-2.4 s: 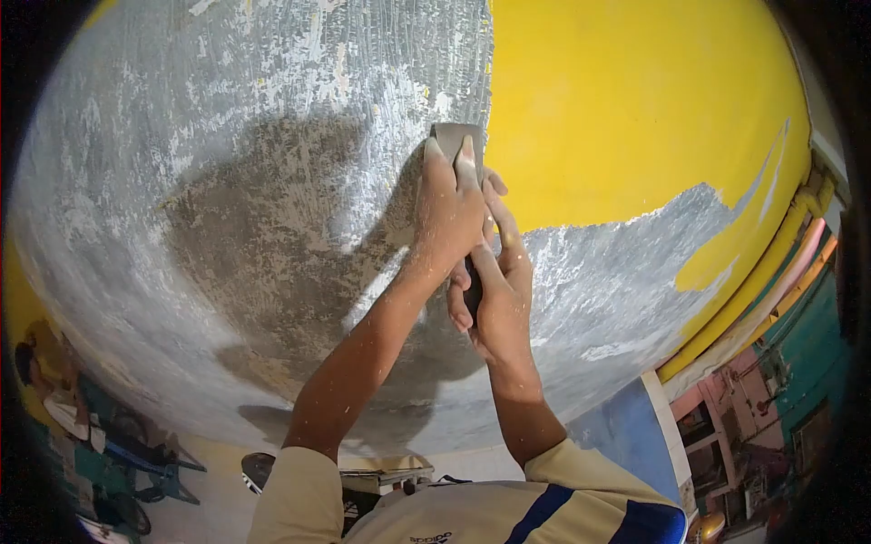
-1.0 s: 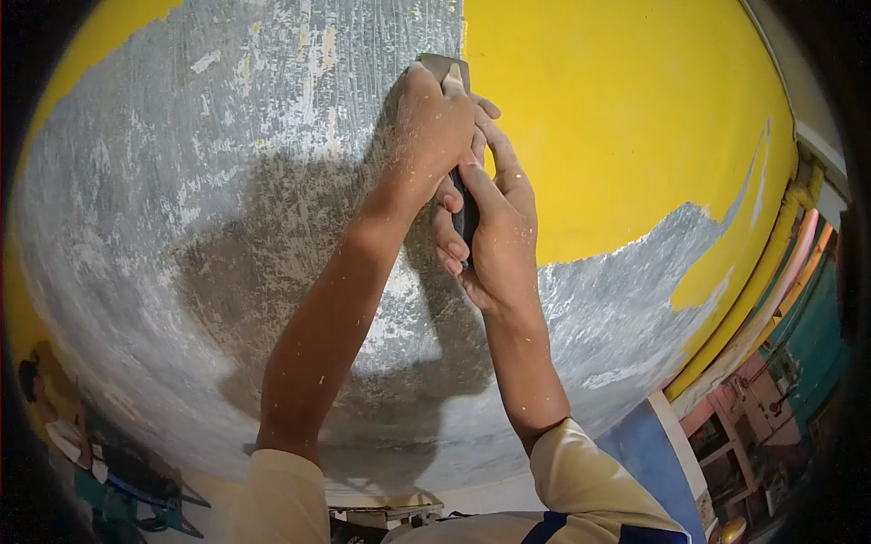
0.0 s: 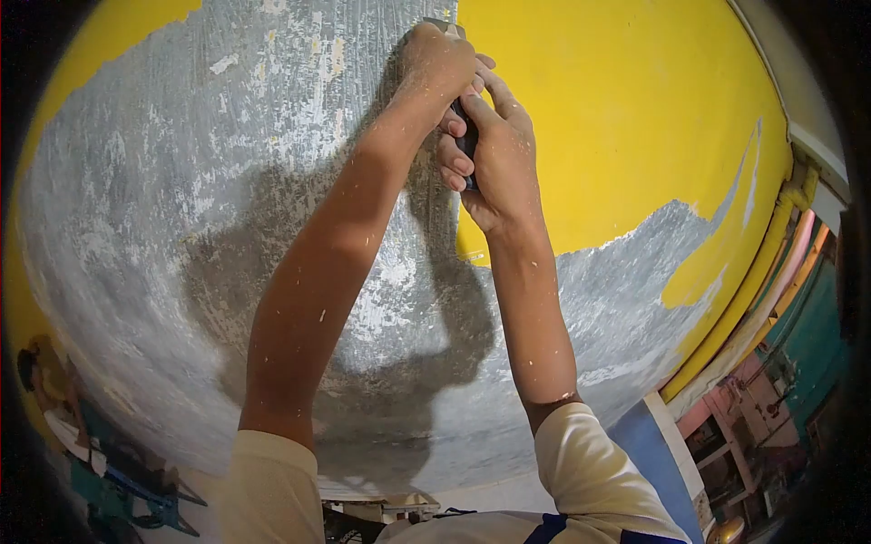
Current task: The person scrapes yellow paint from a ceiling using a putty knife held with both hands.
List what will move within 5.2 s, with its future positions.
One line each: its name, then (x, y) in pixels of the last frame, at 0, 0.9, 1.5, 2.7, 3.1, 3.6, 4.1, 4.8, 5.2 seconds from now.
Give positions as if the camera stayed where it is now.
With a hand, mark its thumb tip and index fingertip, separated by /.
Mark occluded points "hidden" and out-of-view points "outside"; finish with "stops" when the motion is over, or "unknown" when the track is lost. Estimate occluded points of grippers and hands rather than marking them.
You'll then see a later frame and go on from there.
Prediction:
metal putty knife with black handle: (457, 92) (466, 24) (455, 152) (458, 131) (464, 73) (459, 90) (455, 63) (461, 43) (458, 21)
left hand: (458, 28)/(476, 54) outside (454, 80)/(470, 109) (459, 59)/(471, 86) (465, 15)/(473, 38) (458, 31)/(475, 55) (460, 6)/(467, 25) (461, 3)/(466, 20) outside/(458, 1)
right hand: (469, 87)/(460, 63) (477, 10)/(464, 1) (465, 171)/(471, 130) (471, 139)/(465, 102) (481, 77)/(470, 47) (472, 98)/(463, 65) (469, 63)/(464, 37) (477, 42)/(473, 27) (461, 2)/outside

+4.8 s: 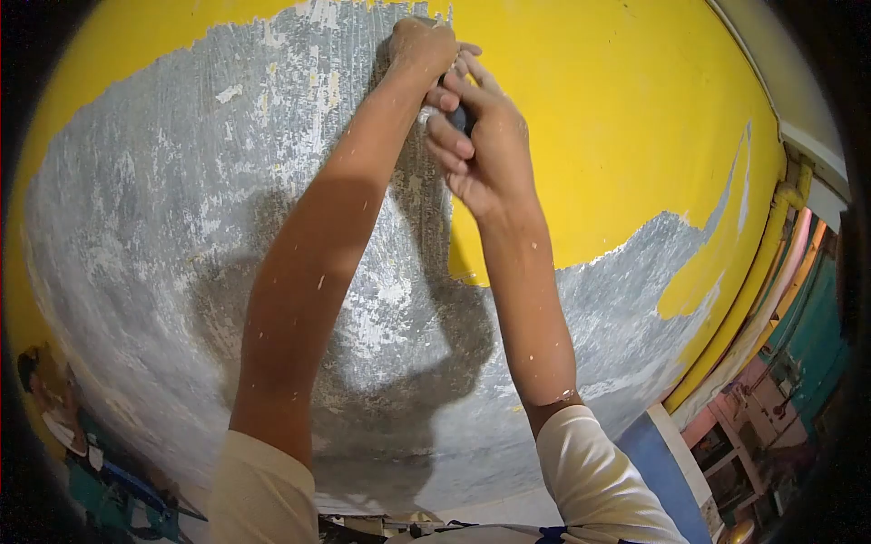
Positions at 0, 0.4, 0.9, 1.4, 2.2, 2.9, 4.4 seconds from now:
metal putty knife with black handle: (445, 75) (442, 54) (430, 75) (440, 60) (434, 66) (440, 56) (434, 44)
left hand: (446, 34)/(452, 50) (454, 10)/(444, 31) (425, 37)/(442, 54) (440, 16)/(465, 34) (444, 24)/(454, 47) (441, 16)/(467, 35) (441, 14)/(460, 36)
right hand: (455, 77)/(452, 63) (440, 40)/(431, 29) (419, 75)/(424, 55) (435, 64)/(432, 48) (417, 62)/(429, 50) (428, 54)/(440, 46) (422, 45)/(441, 32)

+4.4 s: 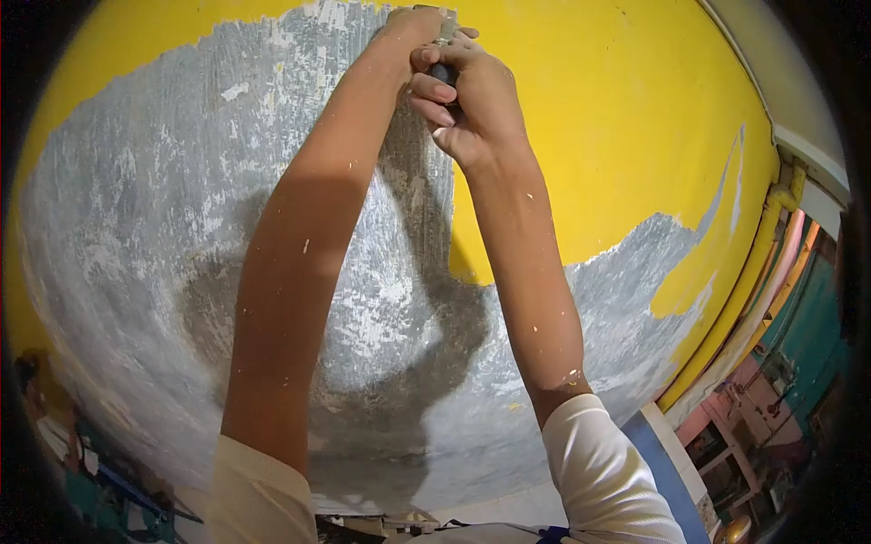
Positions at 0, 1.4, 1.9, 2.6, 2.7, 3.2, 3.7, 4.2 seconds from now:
metal putty knife with black handle: (442, 49) (453, 488) (460, 486) (447, 345) (454, 335) (451, 332) stops
left hand: (449, 20)/(465, 41) (430, 471)/(419, 463) (445, 480)/(429, 478) (447, 318)/(454, 320) (449, 306)/(457, 308) (451, 308)/(452, 301) (448, 307)/(447, 305) (452, 296)/(445, 293)
right hand: (433, 51)/(452, 39) (457, 497)/(457, 499) (463, 495)/(459, 501) (458, 372)/(443, 353) (465, 356)/(452, 336) (460, 361)/(449, 338) (463, 353)/(447, 332) (460, 352)/(450, 327)

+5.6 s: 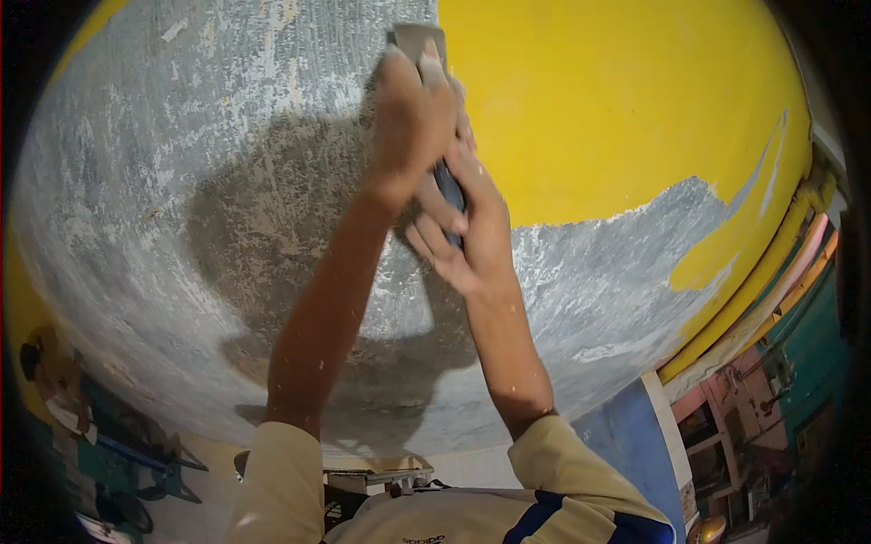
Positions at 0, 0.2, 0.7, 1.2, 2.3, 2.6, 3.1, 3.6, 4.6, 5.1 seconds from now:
metal putty knife with black handle: (435, 133) (422, 133) (427, 308) (433, 288) (432, 280) (438, 263) (429, 280) (434, 279) (433, 232) (427, 171)
left hand: (438, 59)/(436, 81) (425, 54)/(430, 77) (428, 264)/(429, 253) (433, 239)/(438, 240) (434, 218)/(442, 233) (442, 196)/(452, 223) (432, 204)/(440, 233) (434, 204)/(441, 228) (439, 152)/(448, 178) (435, 81)/(452, 108)
right hand: (462, 144)/(432, 142) (450, 141)/(425, 108) (434, 331)/(438, 293) (443, 311)/(441, 279) (446, 294)/(432, 270) (455, 279)/(434, 268) (450, 288)/(430, 273) (447, 289)/(444, 256) (452, 243)/(422, 233) (443, 173)/(414, 176)

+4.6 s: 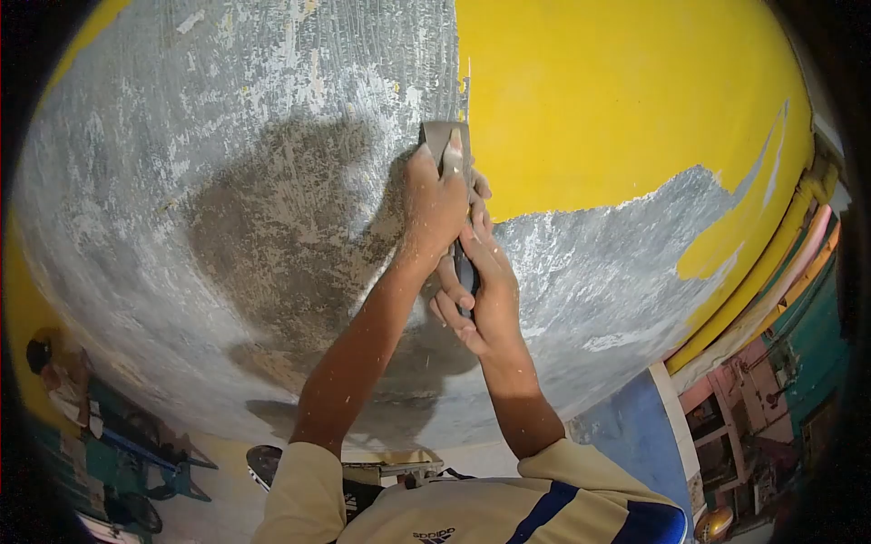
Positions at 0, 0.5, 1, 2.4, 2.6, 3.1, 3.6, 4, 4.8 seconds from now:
metal putty knife with black handle: (456, 215) (451, 156) (462, 153) (464, 62) (464, 15) outside (457, 146) (450, 109) (468, 132)
left hand: (459, 139)/(467, 164) (456, 71)/(471, 97) (461, 68)/(472, 94) outside/(469, 9) outside outside (458, 81)/(475, 102) (460, 38)/(474, 66) (470, 54)/(479, 81)
right hand: (476, 224)/(445, 215) (470, 155)/(442, 158) (485, 150)/(463, 144) (487, 46)/(479, 56) outside/(483, 2) outside (467, 158)/(442, 164) (468, 110)/(444, 116) (488, 129)/(466, 123)

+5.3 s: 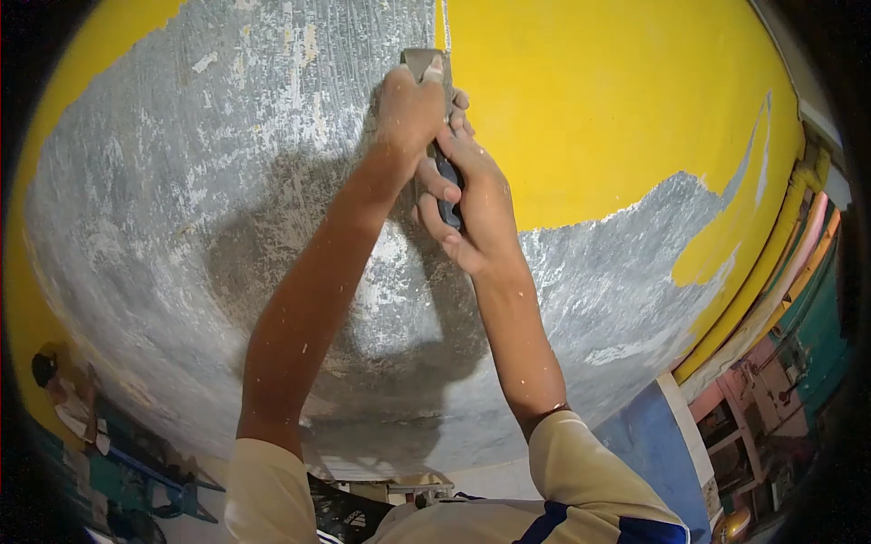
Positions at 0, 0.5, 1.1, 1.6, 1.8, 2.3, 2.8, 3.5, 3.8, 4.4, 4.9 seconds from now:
metal putty knife with black handle: (438, 133) (435, 187) (435, 86) (439, 85) (434, 82) (434, 18) (439, 40) (436, 144) (430, 127) (432, 111) (434, 47)
left hand: (441, 63)/(452, 82) (434, 113)/(446, 141) (439, 20)/(451, 38) (436, 27)/(447, 41) (436, 17)/(447, 35) outside outside/(455, 8) (435, 79)/(449, 98) (432, 56)/(445, 76) (430, 42)/(449, 64) outside/(446, 6)
right hand: (450, 129)/(430, 122) (445, 187)/(423, 177) (445, 73)/(433, 78) (448, 74)/(443, 84) (448, 60)/(438, 73) outside/(440, 5) (447, 17)/(450, 24) (445, 144)/(425, 134) (440, 118)/(428, 117) (443, 98)/(437, 99) (442, 34)/(434, 40)

